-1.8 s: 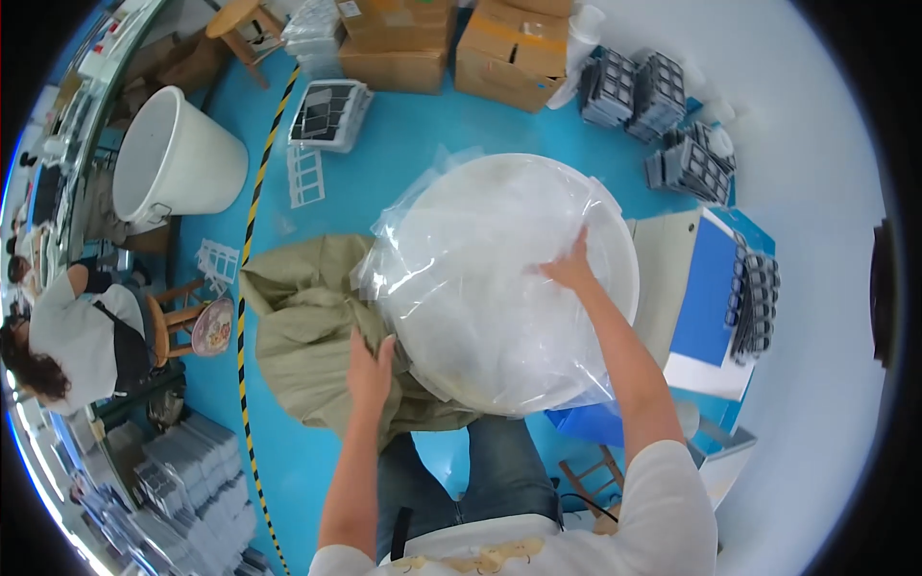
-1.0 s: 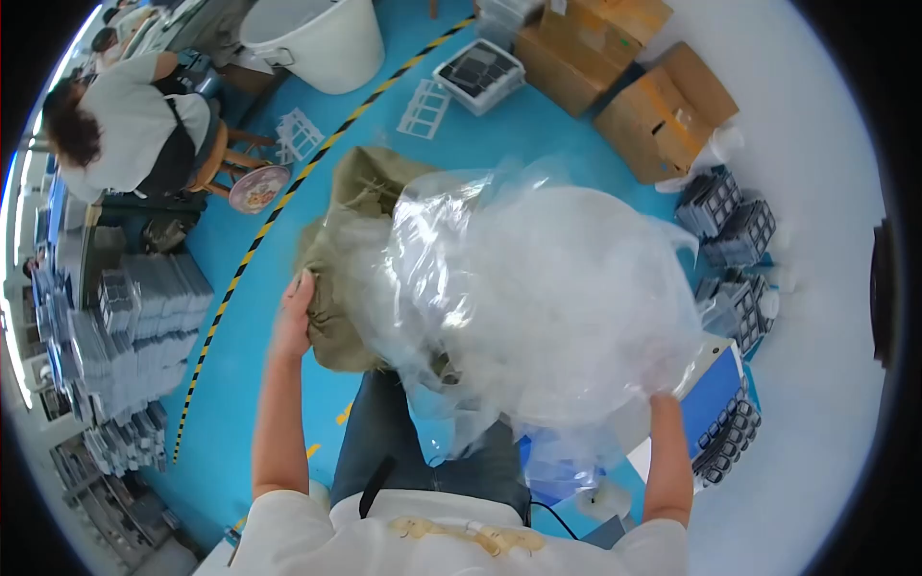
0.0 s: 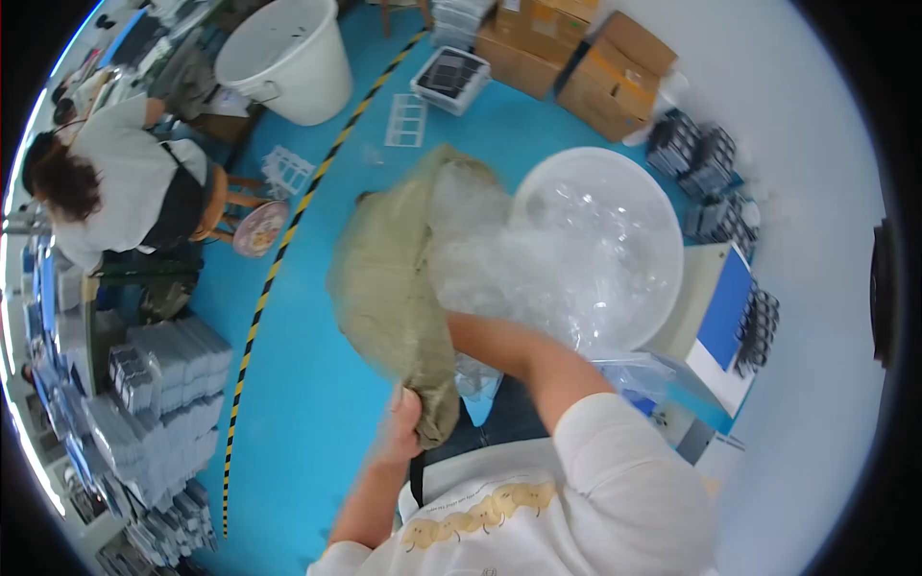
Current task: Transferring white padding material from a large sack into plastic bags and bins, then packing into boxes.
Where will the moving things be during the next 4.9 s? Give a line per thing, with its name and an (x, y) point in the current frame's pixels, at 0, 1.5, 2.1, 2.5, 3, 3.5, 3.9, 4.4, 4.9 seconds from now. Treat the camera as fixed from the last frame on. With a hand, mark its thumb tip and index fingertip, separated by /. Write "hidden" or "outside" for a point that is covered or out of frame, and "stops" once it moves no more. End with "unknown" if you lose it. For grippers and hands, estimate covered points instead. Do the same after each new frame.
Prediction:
olive green woven sack: (389, 288) (401, 232) (396, 235) (389, 228) (373, 222) (355, 247) (315, 262) (317, 303) (301, 324)
bundle of clear plastic film: (475, 252) (430, 221) (430, 221) (430, 221) (430, 221) (430, 221) (430, 221) hidden hidden
large bundle of clear plastic film: (591, 259) (538, 305) (555, 303) (548, 301) (533, 293) (547, 307) (478, 311) (513, 299) (473, 266)
left hand: (411, 396)/(434, 364) (444, 328)/(431, 313) (445, 313)/(430, 297) (427, 315)/(413, 299) (406, 311)/(402, 299) (393, 338)/(381, 319) (357, 332)/(357, 322) (401, 317)/(403, 296) (405, 440)/(400, 407)
right hand: (376, 329)/(363, 317) (581, 255)/(605, 240) (591, 255)/(597, 255) (585, 278)/(598, 278) (579, 275)/(588, 267) (590, 278)/(602, 268) (448, 272)/(457, 266) (470, 259)/(480, 255) (333, 306)/(343, 296)

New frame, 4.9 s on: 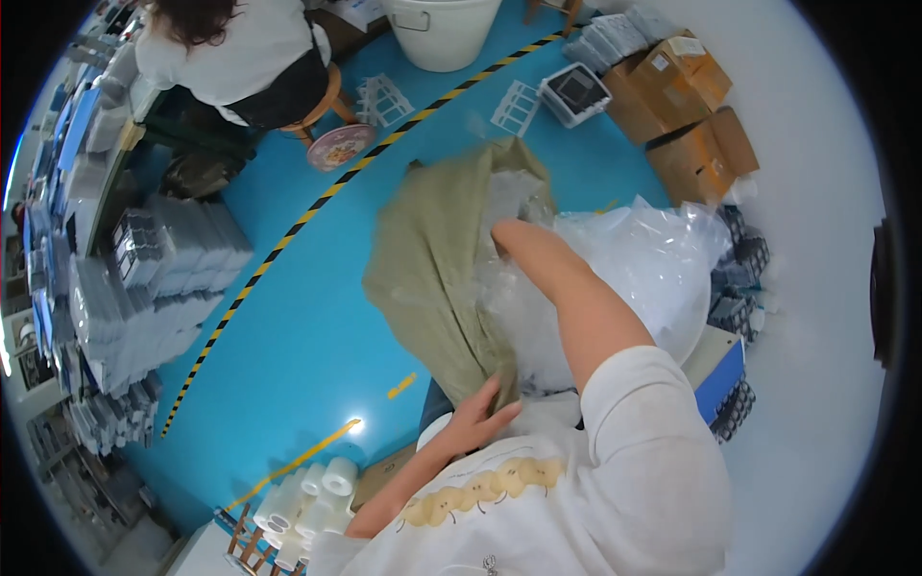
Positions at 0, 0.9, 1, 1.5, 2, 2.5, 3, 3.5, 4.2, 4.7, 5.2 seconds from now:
olive green woven sack: (432, 266) (454, 249) (450, 247) (393, 249) (485, 248) (452, 244) (501, 203) (528, 195) (534, 172) (549, 178) (438, 244)
large bundle of clear plastic film: (598, 281) (556, 246) (549, 243) (540, 233) (559, 253) (567, 254) (563, 238) (544, 248) (544, 248) (544, 248) (500, 253)
clear plastic bags: hidden hidden hidden hidden hidden hidden hidden (613, 274) (569, 274) (653, 282) (571, 196)
white ring-shaped disc: hidden (555, 174) (556, 173) (566, 184) (576, 195) stops
left hand: (507, 406)/(503, 375) (495, 342)/(489, 330) (499, 364)/(477, 349) (364, 348)/(359, 349) (577, 311)/(562, 319) (426, 217)/(414, 218) (494, 250)/(507, 239) (512, 248)/(516, 253) (479, 262)/(475, 254) (510, 298)/(491, 265) (425, 245)/(413, 257)
right hand: (468, 262)/(470, 254) (536, 256)/(527, 210) (536, 240)/(529, 198) (554, 203)/(552, 172) (553, 265)/(549, 233) (550, 282)/(544, 261) (495, 282)/(486, 275) (653, 284)/(651, 285) (578, 306)/(576, 293) (650, 327)/(652, 309) (515, 250)/(541, 245)

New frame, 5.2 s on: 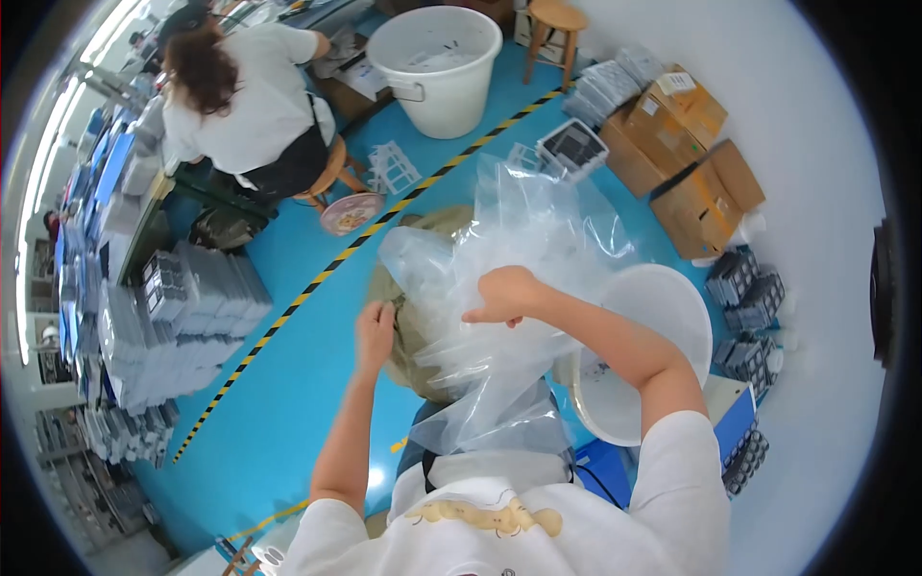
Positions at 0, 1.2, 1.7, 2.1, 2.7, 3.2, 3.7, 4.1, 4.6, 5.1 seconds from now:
olive green woven sack: (411, 310) (443, 254) (464, 254) (468, 239) (464, 253) (475, 248) (481, 261) (483, 227) (511, 272) (511, 299)
large bundle of clear plastic film: (475, 317) (437, 332) (428, 337) (428, 329) (413, 346) (419, 319) (393, 279) (417, 294) (419, 244) (437, 279)
left hand: (398, 311)/(388, 322) (454, 341)/(450, 289) (442, 386)/(457, 332) (441, 376)/(457, 324) (454, 310)/(453, 293) (428, 354)/(461, 328) (382, 236)/(403, 236) (469, 290)/(473, 289) (523, 274)/(527, 262) (500, 363)/(503, 349)
right hand: (471, 315)/(500, 310) (498, 272)/(505, 277) (530, 303)/(531, 303) (496, 247)/(498, 228) (517, 311)/(520, 304) (527, 277)/(520, 275) (494, 315)/(501, 311) (525, 258)/(520, 258) (518, 355)/(519, 360) (554, 340)/(558, 334)

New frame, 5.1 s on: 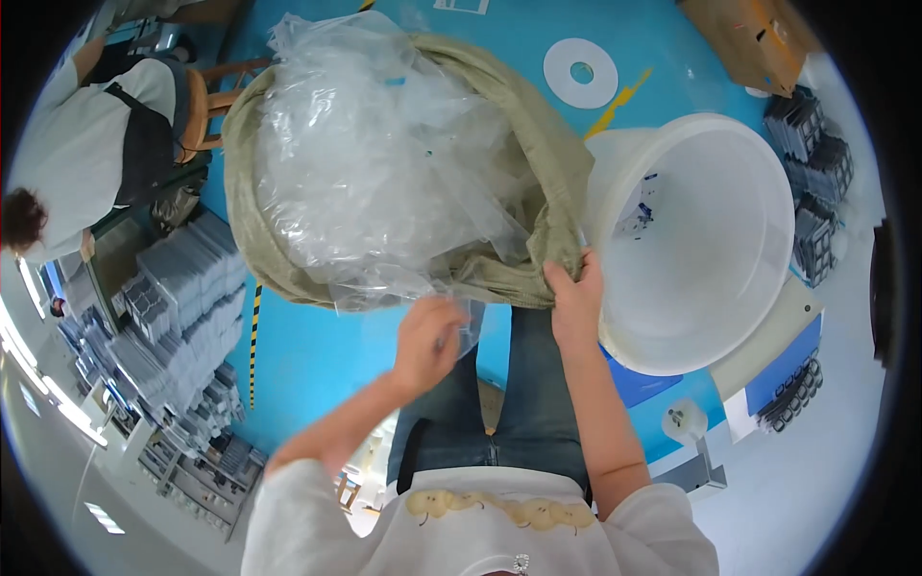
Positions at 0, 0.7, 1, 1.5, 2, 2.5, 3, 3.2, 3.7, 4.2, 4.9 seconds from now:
olive green woven sack: (475, 202) (400, 247) (434, 227) (427, 260) (386, 284) (382, 221) (380, 316) (385, 289) (373, 284) (332, 277) (403, 230)
large bundle of clear plastic film: (375, 166) (375, 166) (434, 170) (304, 205) (366, 193) (399, 326) hidden hidden hidden hidden hidden
left hand: (469, 321)/(470, 302) (386, 315)/(368, 330) (441, 296)/(453, 293) (394, 266)/(414, 254) (336, 167)/(293, 112) (413, 346)/(403, 316) (432, 327)/(425, 292) (437, 307)/(431, 269) unknown
right hand: (557, 266)/(566, 245) (516, 314)/(526, 297) (519, 333)/(520, 316) (518, 423)/(506, 395) (502, 370)/(520, 353) (387, 301)/(403, 271) (368, 535)/(364, 528) (404, 479)/(385, 457) (345, 453)/(310, 453) (289, 251)/(272, 255) (556, 105)/(580, 86)

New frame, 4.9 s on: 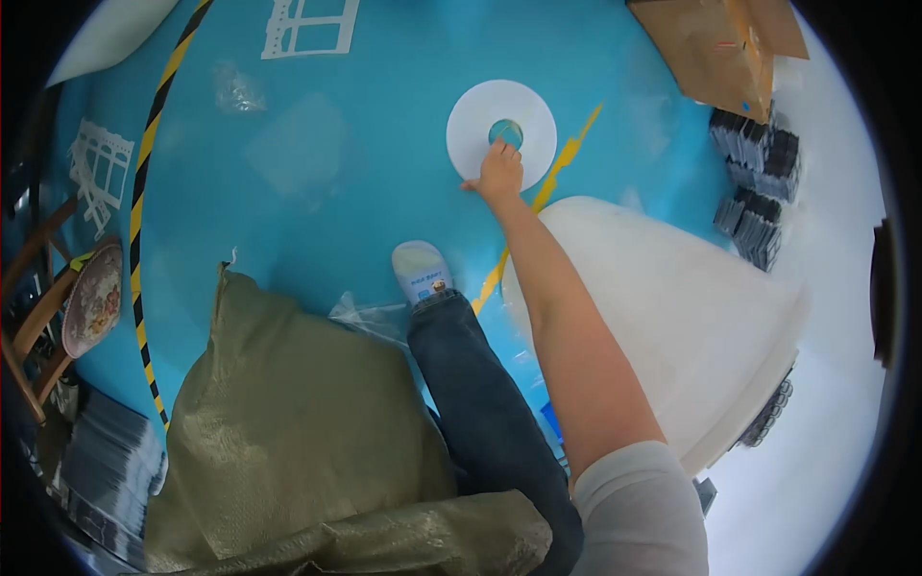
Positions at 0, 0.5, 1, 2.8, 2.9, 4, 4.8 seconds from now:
olive green woven sack: (310, 439) (271, 426) (223, 424) (162, 400) (157, 402) (627, 420) (627, 420)
large white plastic bin: (670, 317) (670, 317) (670, 317) (660, 394) (661, 393) (708, 356) (708, 356)
large bundle of clear plastic film: hidden (310, 533) (245, 519) hidden hidden hidden hidden
white ring-shaped disc: (501, 135) (523, 218) hidden outside outside hidden hidden
left hand: (343, 355)/(334, 327) (284, 422)/(264, 400) (355, 549)/(332, 539) (259, 526)/(235, 496) (254, 518)/(229, 488) (621, 133)/(610, 134) (592, 203)/(579, 197)
right hand: (464, 180)/(498, 145) (405, 205)/(451, 192) outside (724, 289)/(719, 299) (724, 291)/(718, 301) (615, 197)/(622, 187) (615, 206)/(615, 209)

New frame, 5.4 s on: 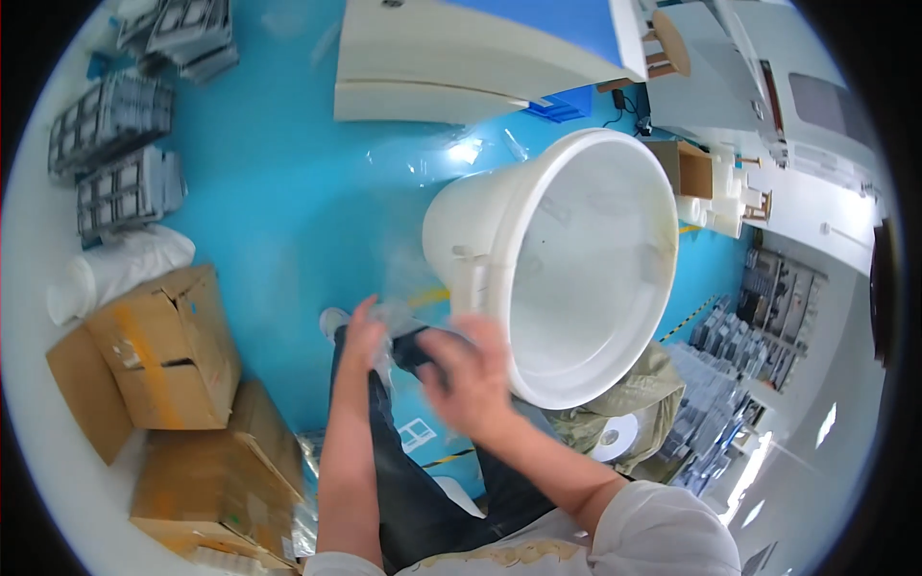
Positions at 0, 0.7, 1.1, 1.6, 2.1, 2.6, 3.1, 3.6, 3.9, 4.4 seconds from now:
large white plastic bin: (562, 262) (616, 267) (572, 258) stops
clear plastic film scraps: (386, 331) (521, 323) (397, 270) (436, 236) (392, 281) (426, 275) (421, 277) (417, 256) stops
left hand: (389, 326)/(383, 299) (524, 333)/(525, 324) (389, 228)/(379, 213) (361, 162)/(354, 158) (403, 283)/(412, 280) (415, 276)/(431, 257) (418, 276)/(429, 267) (423, 264)/(426, 252) (421, 246)/(422, 236) (418, 246)/(423, 229)
right hand: (426, 376)/(428, 328) (578, 344)/(590, 323) (454, 282)/(458, 285) (418, 252)/(418, 252) (465, 299)/(473, 298) (428, 280)/(428, 280) (474, 265)/(475, 264) (442, 253)/(445, 248) (463, 242)/(481, 238) (432, 231)/(429, 230)

